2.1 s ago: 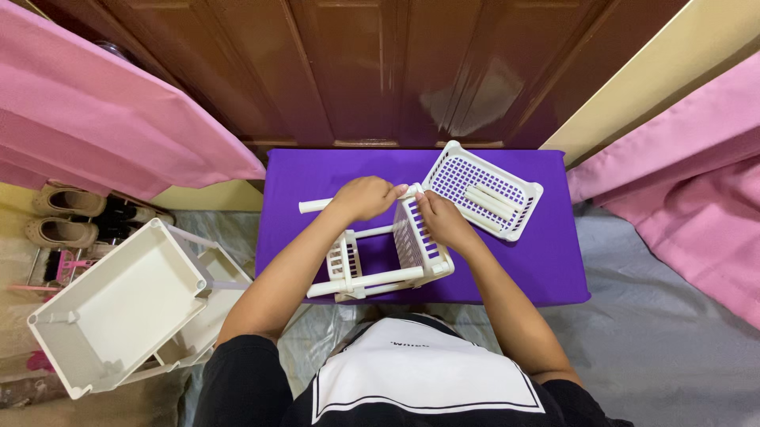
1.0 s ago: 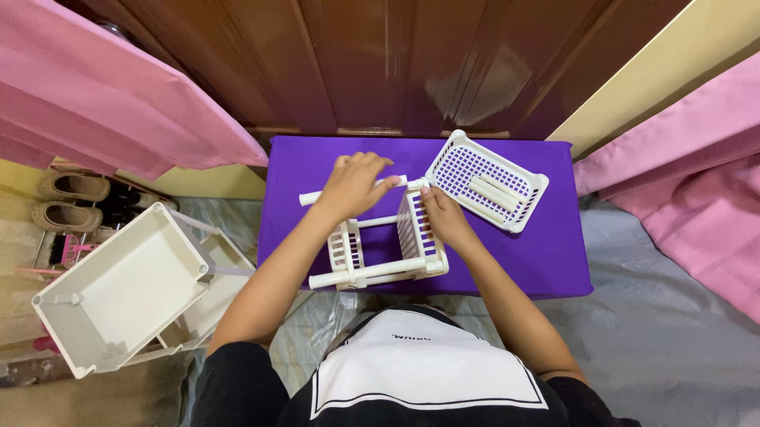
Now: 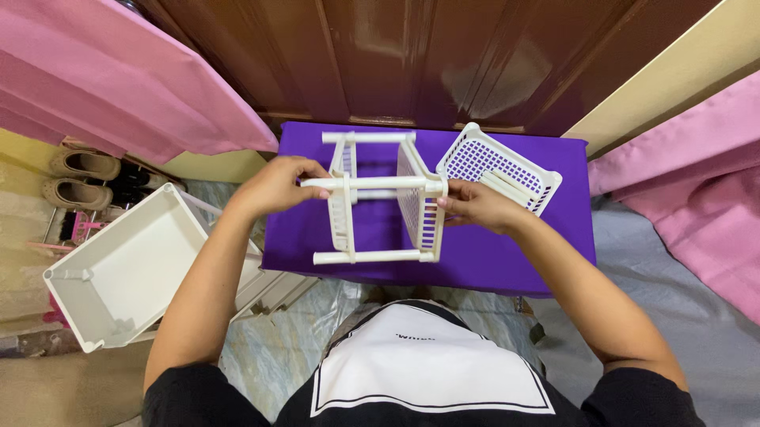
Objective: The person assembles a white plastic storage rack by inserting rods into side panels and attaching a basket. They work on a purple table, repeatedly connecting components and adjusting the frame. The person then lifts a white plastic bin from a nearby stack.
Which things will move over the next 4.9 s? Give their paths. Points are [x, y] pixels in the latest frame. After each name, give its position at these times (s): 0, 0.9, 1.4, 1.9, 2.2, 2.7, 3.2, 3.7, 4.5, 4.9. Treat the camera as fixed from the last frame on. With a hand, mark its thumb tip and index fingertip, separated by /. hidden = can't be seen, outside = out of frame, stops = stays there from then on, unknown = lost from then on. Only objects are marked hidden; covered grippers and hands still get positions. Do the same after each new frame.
white rack tier with rods: [348, 199] [366, 210] [365, 217] [368, 223] [371, 224] [369, 226] stops
white perforated basket tray: [422, 199] [429, 212] [427, 217] [430, 224] [433, 228] [430, 231] stops
left hand: [324, 197]/[328, 182] [355, 278]/[353, 267] [357, 231]/[347, 224] [413, 164]/[404, 159] [420, 165]/[405, 163] [422, 158]/[407, 170] [420, 172]/[414, 168] [426, 164]/[410, 177] [427, 167]/[412, 174] [428, 166]/[414, 167]
right hand: [440, 200]/[429, 193] [449, 276]/[444, 262] [458, 248]/[449, 243] [426, 174]/[431, 185] [430, 183]/[435, 194] stops

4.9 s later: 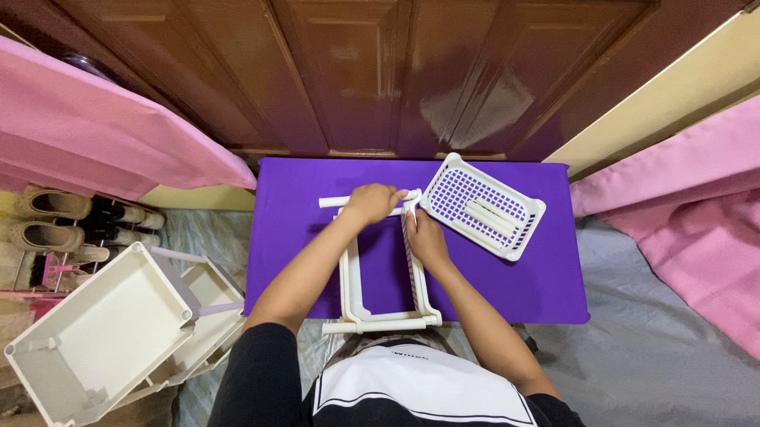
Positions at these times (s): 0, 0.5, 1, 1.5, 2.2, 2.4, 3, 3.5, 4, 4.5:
white rack tier with rods: [350, 263] [348, 265] [349, 266] [346, 268] [346, 271] [350, 270] [347, 273] [346, 267] [332, 225] [338, 236]
white perforated basket tray: [417, 261] [416, 263] [417, 264] [418, 265] [423, 266] [421, 263] [421, 266] [418, 252] [414, 212] [419, 230]
left hand: [405, 192]/[393, 193] [406, 199]/[390, 201] [405, 195]/[393, 197] [399, 198]/[390, 203] [399, 196]/[377, 212] [400, 197]/[388, 199] [396, 198]/[385, 207] [393, 192]/[385, 195] [393, 232]/[389, 223] [397, 284]/[396, 274]
right hand: [408, 213]/[414, 223] [409, 215]/[415, 223] [408, 217]/[414, 225] [407, 219]/[415, 227] [407, 220]/[414, 228] [409, 216]/[415, 224] [406, 219]/[414, 228] [408, 215]/[415, 221] [410, 247]/[416, 238] [448, 233]/[437, 234]

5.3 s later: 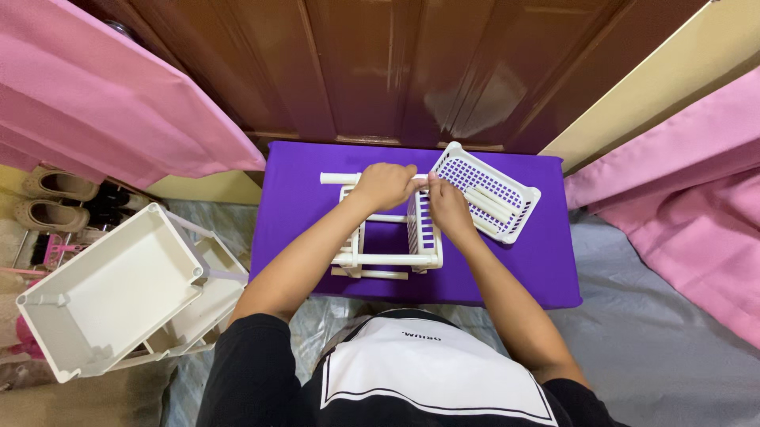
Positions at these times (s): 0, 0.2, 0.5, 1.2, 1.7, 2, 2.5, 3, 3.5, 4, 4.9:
left hand: [422, 182]/[407, 179] [425, 177]/[407, 184] [425, 176]/[404, 192] [416, 186]/[398, 189] [416, 187]/[402, 179] [412, 194]/[398, 187] [418, 182]/[408, 191] [414, 196]/[400, 187] [417, 186]/[401, 195] [415, 196]/[397, 185] [414, 201]/[397, 187]
right hand: [433, 172]/[430, 187] [434, 173]/[432, 190] [432, 177]/[429, 191] [427, 185]/[427, 200] stops

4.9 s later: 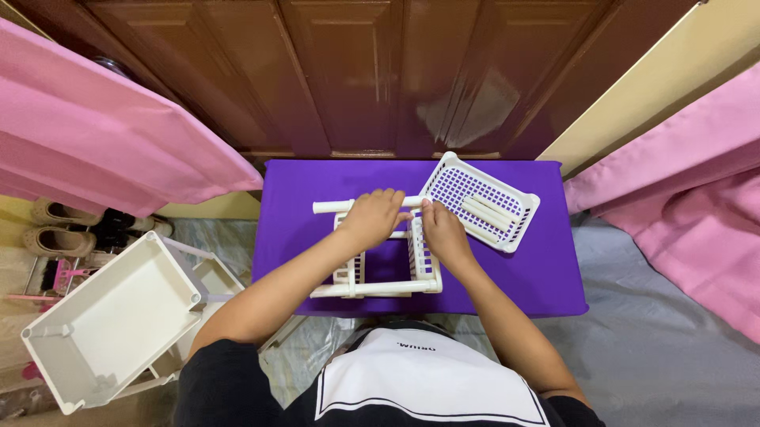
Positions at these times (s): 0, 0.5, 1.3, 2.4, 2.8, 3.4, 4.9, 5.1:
left hand: [412, 216]/[396, 201] [408, 208]/[391, 218] [405, 216]/[395, 204] [406, 213]/[391, 200] [408, 204]/[390, 205] [409, 215]/[395, 200] [408, 206]/[397, 201] [408, 203]/[393, 209]

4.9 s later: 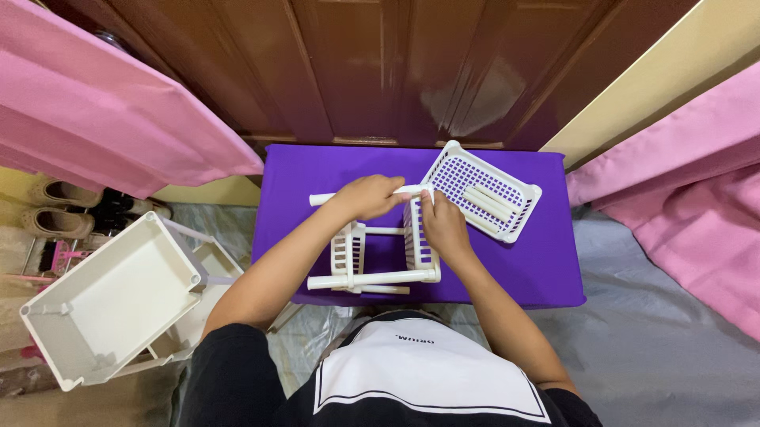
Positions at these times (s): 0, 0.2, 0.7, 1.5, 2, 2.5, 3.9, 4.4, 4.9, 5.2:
white rack tier with rods: [350, 248] [350, 247] [348, 248] [332, 234] [340, 235] [348, 230] [353, 221] stops
white perforated basket tray: [420, 237] [420, 237] [418, 237] [439, 222] [450, 233] [474, 248] [445, 195] [426, 221] [438, 211] [501, 164]
left hand: [408, 197]/[397, 192] [408, 194]/[393, 200] [411, 191]/[397, 198] [385, 175]/[375, 170] [394, 183]/[382, 178] [403, 186]/[399, 165] [360, 192]/[366, 162] [343, 238]/[304, 186] [357, 224]/[337, 176] [412, 160]/[406, 106]
right hand: [424, 194]/[428, 208] [424, 194]/[428, 205] [424, 194]/[429, 207] [474, 177]/[470, 194] [468, 190]/[460, 203] [470, 251]/[477, 230] [564, 245]/[547, 216] [521, 217]/[530, 192] [519, 214]/[522, 190] [579, 186]/[584, 162]

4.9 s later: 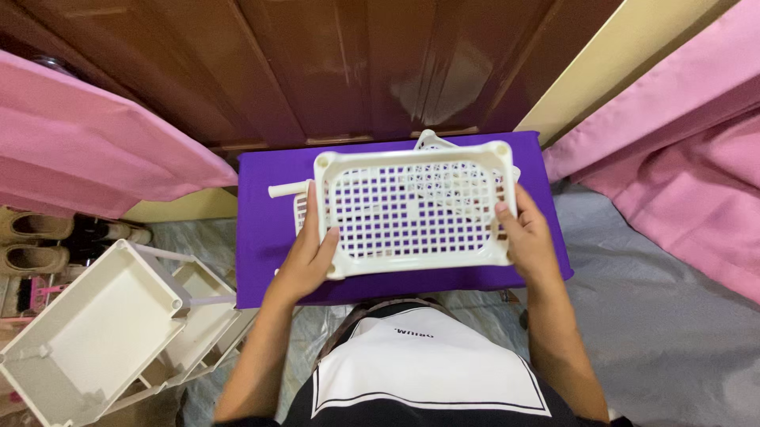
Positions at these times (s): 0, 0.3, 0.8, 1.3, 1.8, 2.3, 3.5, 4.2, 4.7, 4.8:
white rack tier with rods: [304, 213] [304, 213] [304, 213] [304, 213] [304, 213] [320, 243] [320, 231] [330, 224] stops
white perforated basket tray: [414, 210] [473, 157] [467, 165] [458, 182] [458, 183] [461, 184] [440, 183] stops
left hand: [336, 231]/[310, 185] [385, 161]/[372, 107] [409, 153]/[417, 135] [406, 175]/[420, 160] [401, 150]/[410, 130] [308, 241]/[307, 221] [319, 253]/[311, 267] [346, 279]/[347, 222] [348, 284]/[352, 226] [347, 282]/[353, 227]
right hand: [498, 204]/[499, 180] [554, 171]/[557, 146] [519, 185]/[524, 173] [499, 196]/[502, 184] [502, 200]/[506, 190] [502, 196]/[514, 190] [393, 243]/[386, 245] [375, 254]/[390, 271] [380, 271]/[394, 260] [383, 268]/[391, 261]

